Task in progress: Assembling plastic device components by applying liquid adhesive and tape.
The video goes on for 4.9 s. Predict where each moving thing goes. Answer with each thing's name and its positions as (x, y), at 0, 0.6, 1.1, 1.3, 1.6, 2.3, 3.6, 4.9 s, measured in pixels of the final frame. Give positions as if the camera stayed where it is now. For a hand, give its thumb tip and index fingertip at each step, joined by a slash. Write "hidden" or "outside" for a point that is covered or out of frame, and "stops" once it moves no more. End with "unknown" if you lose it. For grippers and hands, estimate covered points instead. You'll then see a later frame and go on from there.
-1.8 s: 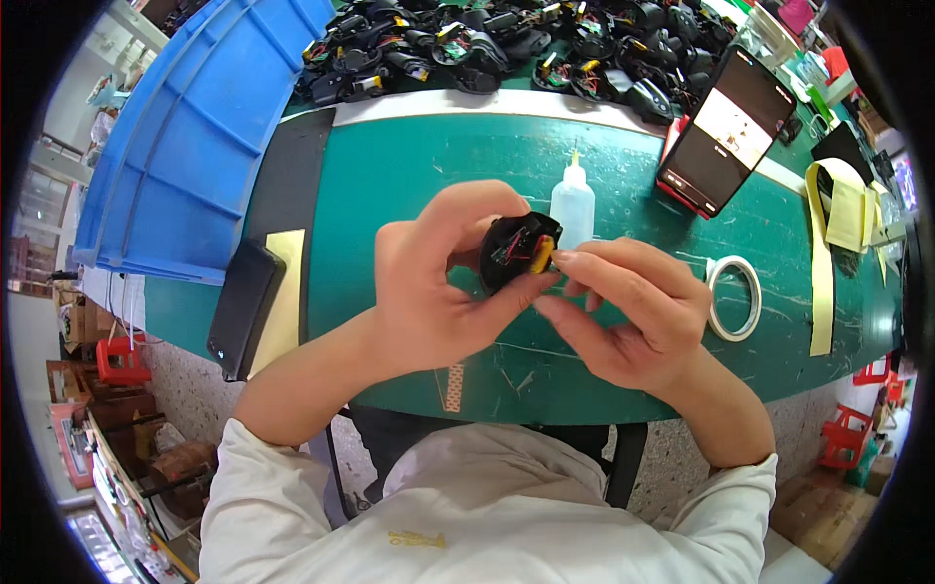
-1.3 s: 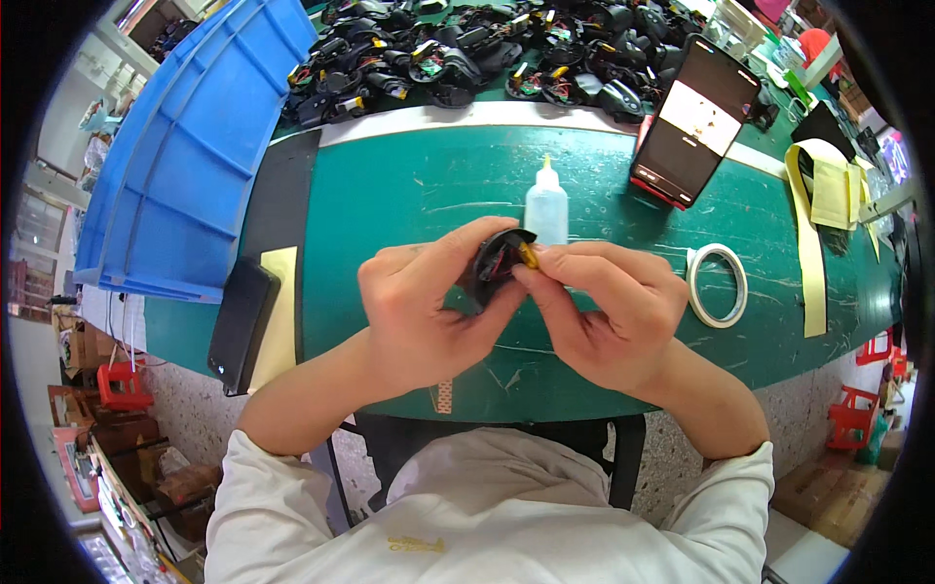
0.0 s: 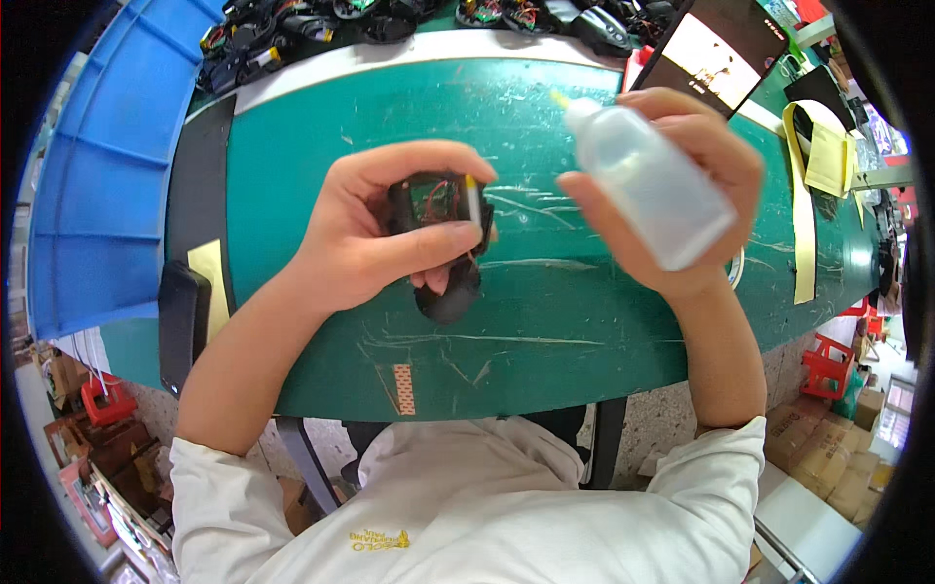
black plastic device housing: (440, 226) (504, 245) (507, 241) (506, 240) (505, 239) (498, 236) (475, 240) (450, 218)
translucent glue bottle: (649, 182) (650, 220) (647, 218) (645, 221) (641, 244) (638, 250) (701, 206) (586, 186)
left hand: (465, 243)/(483, 169) (496, 311)/(538, 186) (499, 309)/(543, 188) (499, 309)/(542, 188) (502, 308)/(542, 185) (494, 312)/(531, 180) (467, 307)/(520, 180) (450, 292)/(490, 144)
right hand: (565, 187)/(655, 116) (616, 285)/(636, 158) (611, 264)/(638, 150) (605, 276)/(635, 155) (579, 340)/(614, 179) (576, 350)/(599, 199) (668, 231)/(675, 139) (569, 183)/(575, 129)

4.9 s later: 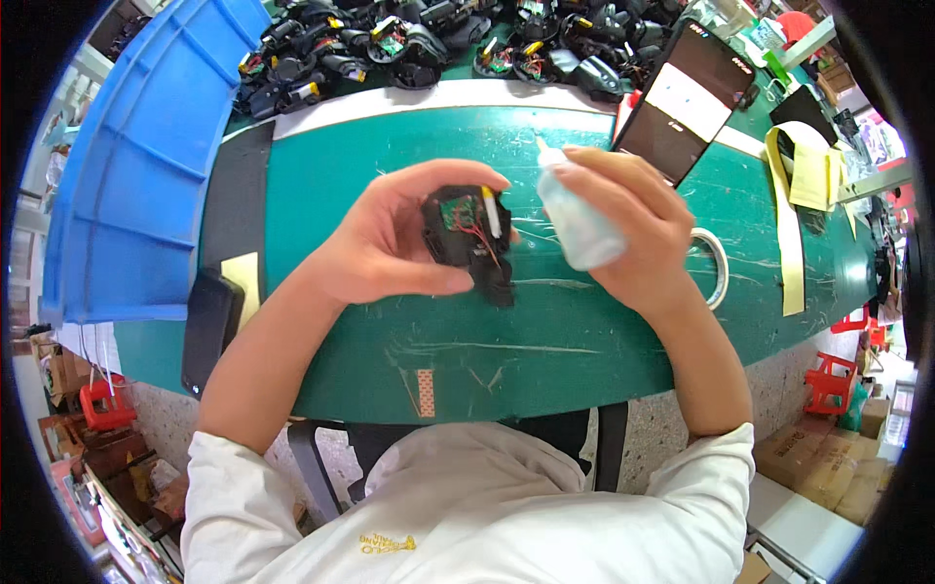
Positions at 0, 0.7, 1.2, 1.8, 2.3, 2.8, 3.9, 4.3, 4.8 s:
black plastic device housing: (470, 238) (506, 537) (518, 558) (491, 502) (498, 505) (485, 504) (467, 513) (452, 506) (456, 524)
translucent glue bottle: (577, 212) (546, 254) stops
left hand: (469, 297)/(501, 180) outside/(428, 503) (511, 572)/(470, 559) (440, 536)/(452, 434) (451, 563)/(470, 450) (508, 512)/(487, 472) (408, 543)/(471, 469) (447, 532)/(441, 486) (398, 521)/(451, 512)
right hand: (565, 212)/(567, 167) (527, 567)/(568, 453) (536, 578)/(625, 499) (487, 509)/(565, 481) (505, 497)/(548, 479) (495, 500)/(520, 505) (454, 531)/(480, 488) (463, 514)/(480, 523) (477, 513)/(460, 529)

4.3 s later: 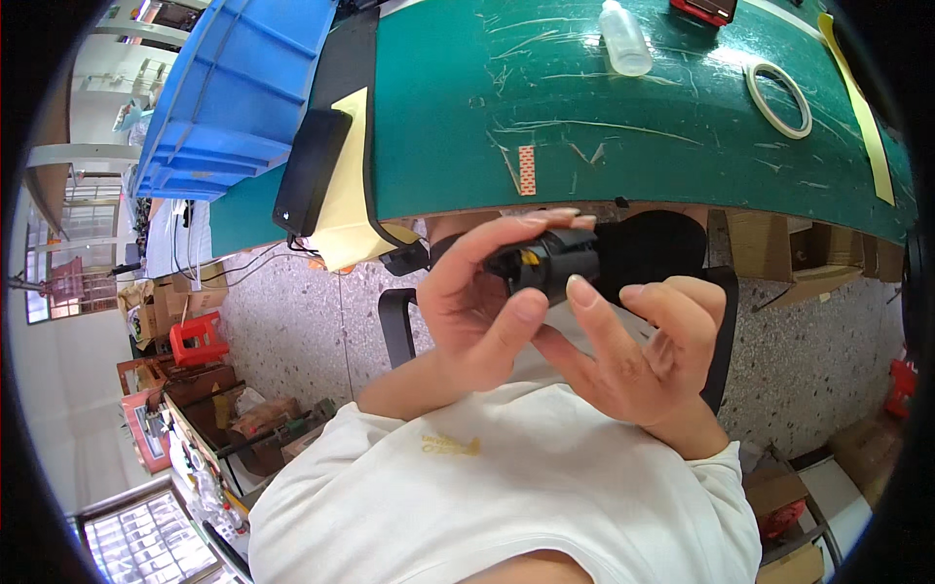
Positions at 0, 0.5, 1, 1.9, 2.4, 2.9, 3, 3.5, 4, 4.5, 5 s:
black plastic device housing: (546, 264) (549, 309) (545, 308) (554, 309) (556, 312) (564, 310) (559, 307) (546, 304) (543, 313) (551, 306) (554, 306)
left hand: (537, 306)/(534, 215) (475, 277)/(544, 260) (513, 344)/(543, 264) (496, 282)/(547, 248) (504, 276)/(583, 248) (511, 281)/(583, 246) (542, 329)/(577, 234) (531, 339)/(547, 231) (525, 354)/(542, 250) (544, 325)/(563, 255) (536, 323)/(562, 245)
right hand: (558, 312)/(581, 281) (575, 336)/(553, 316) (567, 333)/(573, 297) (558, 338)/(587, 289) (553, 349)/(582, 301) (550, 349)/(590, 293) (551, 343)/(591, 285) (521, 383)/(575, 280) (527, 366)/(558, 291) (545, 352)/(570, 281) (553, 328)/(575, 253)

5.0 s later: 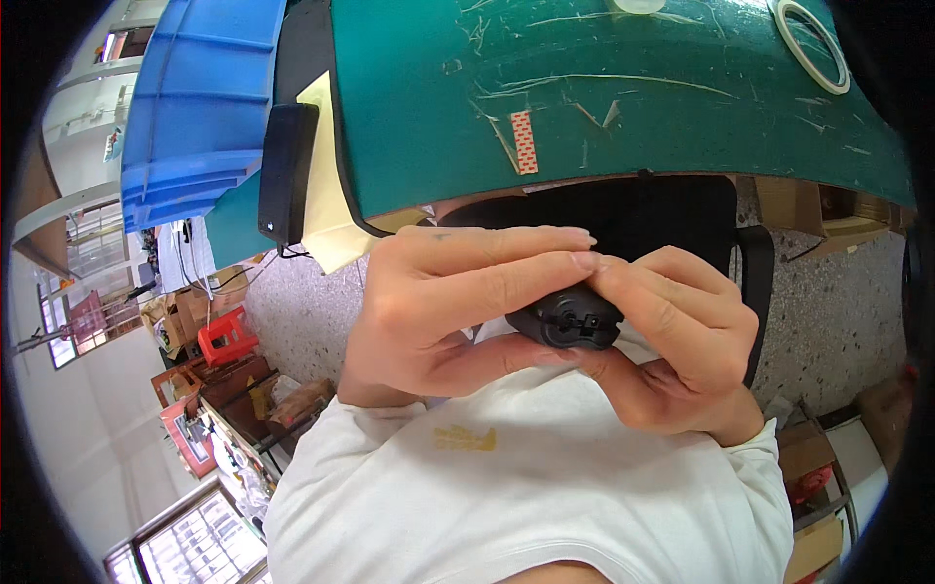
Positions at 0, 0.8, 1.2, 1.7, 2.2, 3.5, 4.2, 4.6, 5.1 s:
black plastic device housing: (570, 318) (525, 172) outside outside outside outside (459, 16) (489, 21) (506, 13)
white tape roll: (811, 44) (811, 44) (801, 19) outside outside outside outside outside outside
left hand: (550, 335)/(575, 243) (511, 186)/(534, 135) outside outside outside outside (477, 61)/outside (556, 47)/outside outside
right hand: (571, 337)/(592, 257) (622, 230)/(686, 167) (790, 38)/(805, 39) (612, 22)/outside outside outside (577, 63)/(484, 21) (567, 34)/(496, 1) (593, 6)/outside

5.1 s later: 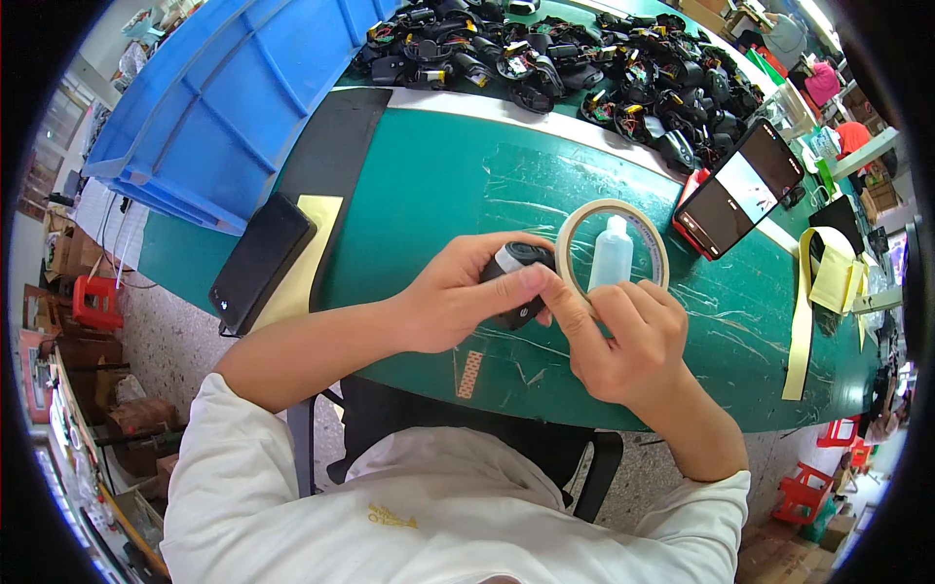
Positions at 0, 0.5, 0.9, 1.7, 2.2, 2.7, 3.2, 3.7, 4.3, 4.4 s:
black plastic device housing: (516, 282) (518, 278) (511, 277) (515, 282) (507, 284) (526, 272) (511, 258) (486, 234) (517, 272) (520, 269)
white tape roll: (612, 260) (617, 255) (612, 260) (611, 259) (595, 267) (610, 250) (603, 258) (595, 257) (604, 266) (593, 273)
left hand: (537, 273)/(562, 255) (536, 261)/(563, 253) (535, 268)/(547, 256) (515, 234)/(555, 230) (530, 342)/(546, 268) (547, 262)/(554, 250) (515, 217)/(539, 216) (514, 218)/(525, 209) (530, 242)/(554, 246) (547, 282)/(552, 271)
right hand: (574, 306)/(548, 268) (588, 305)/(557, 267) (587, 301)/(554, 263) (583, 309)/(559, 279) (574, 313)/(550, 280) (579, 292)/(557, 249) (579, 299)/(553, 251) (576, 300)/(548, 256) (572, 307)/(548, 271) (565, 312)/(548, 286)

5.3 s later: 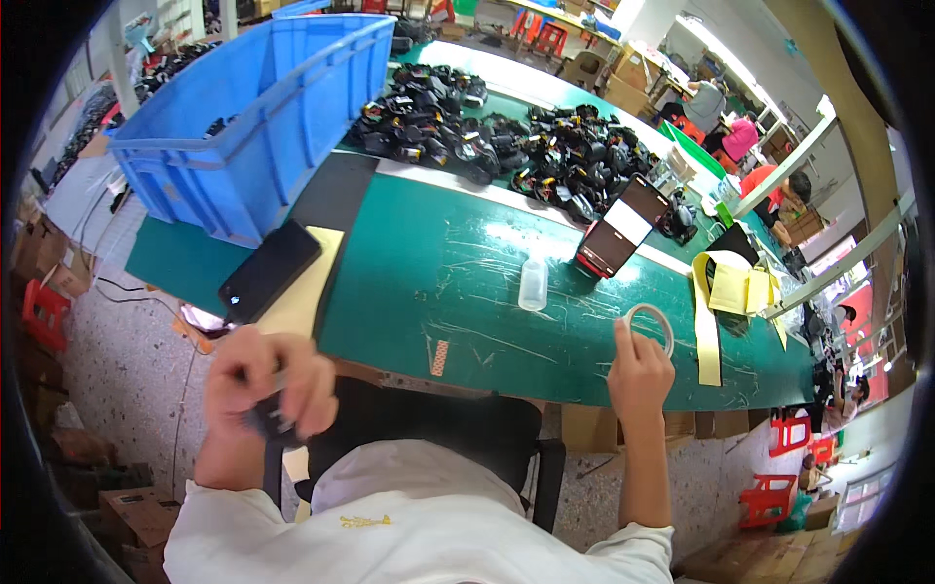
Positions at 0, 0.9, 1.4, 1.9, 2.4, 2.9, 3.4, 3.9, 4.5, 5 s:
white tape roll: (649, 331) (639, 332) (639, 324) (640, 322) (637, 314) (636, 325) stops
left hand: (232, 407)/(249, 404) (266, 72)/(258, 59) outside outside (409, 280)/(386, 264) (392, 287)/(377, 272) (388, 271)/(372, 264) (390, 279)/(374, 274) (387, 278)/(371, 274) (380, 287)/(366, 281)
right hand: (623, 346)/(617, 325) (613, 334)/(617, 323) (620, 329)/(619, 320) (622, 323)/(623, 314) (619, 319)/(619, 311) (616, 325)/(617, 318) (619, 325)/(619, 318) (620, 329)/(621, 321) stops

